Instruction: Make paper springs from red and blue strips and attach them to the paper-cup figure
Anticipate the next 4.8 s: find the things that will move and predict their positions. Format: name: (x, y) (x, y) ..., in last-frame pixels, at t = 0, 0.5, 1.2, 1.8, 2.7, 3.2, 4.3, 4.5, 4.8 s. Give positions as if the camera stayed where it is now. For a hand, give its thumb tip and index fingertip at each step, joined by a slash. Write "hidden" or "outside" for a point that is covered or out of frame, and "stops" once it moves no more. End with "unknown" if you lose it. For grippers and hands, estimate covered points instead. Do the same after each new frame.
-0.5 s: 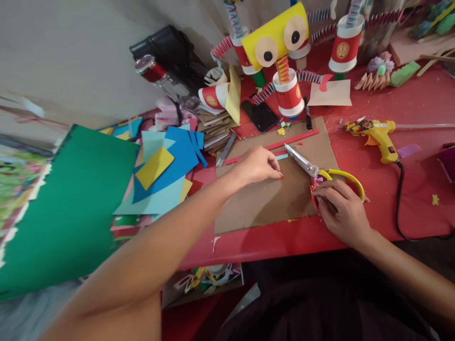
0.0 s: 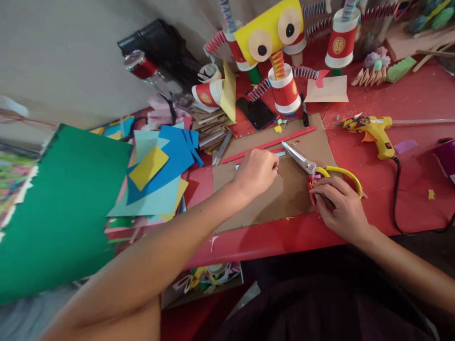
red and light-blue folded paper spring: (276, 170) (276, 174) (272, 170) (269, 177) (268, 170) stops
left hand: (271, 171)/(278, 173) (274, 175)/(280, 178) (265, 169)/(272, 172) (261, 180)/(268, 187) (266, 172)/(262, 167) (271, 173)/(270, 166) (266, 167)/(267, 164) (268, 169)/(267, 165) (271, 171)/(270, 167)
right hand: (319, 193)/(309, 196) (318, 194)/(308, 196) (319, 193)/(309, 195) (319, 193)/(307, 195) (274, 171)/(261, 160) (273, 174)/(269, 168) (264, 176)/(269, 171) (269, 165)/(274, 173) (272, 162)/(281, 171)

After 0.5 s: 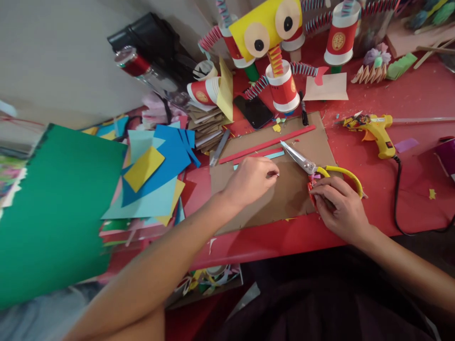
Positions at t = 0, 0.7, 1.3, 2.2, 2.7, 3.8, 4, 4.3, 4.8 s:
red and light-blue folded paper spring: (274, 174) (270, 170) (267, 177) (266, 170) (270, 168) (266, 169) (266, 170) (269, 170) (265, 169)
left hand: (272, 175)/(278, 178) (264, 169)/(271, 172) (260, 181)/(267, 188) (265, 172)/(260, 167) (269, 173)/(268, 166) (264, 168)/(265, 164) (266, 169)/(265, 165) (270, 171)/(268, 167) (264, 169)/(262, 166)
right hand: (318, 194)/(307, 196) (319, 193)/(308, 196) (319, 193)/(307, 195) (272, 171)/(259, 160) (272, 175)/(267, 168) (263, 177)/(268, 171) (267, 166)/(272, 174) (270, 163)/(280, 171) (275, 166)/(272, 168)

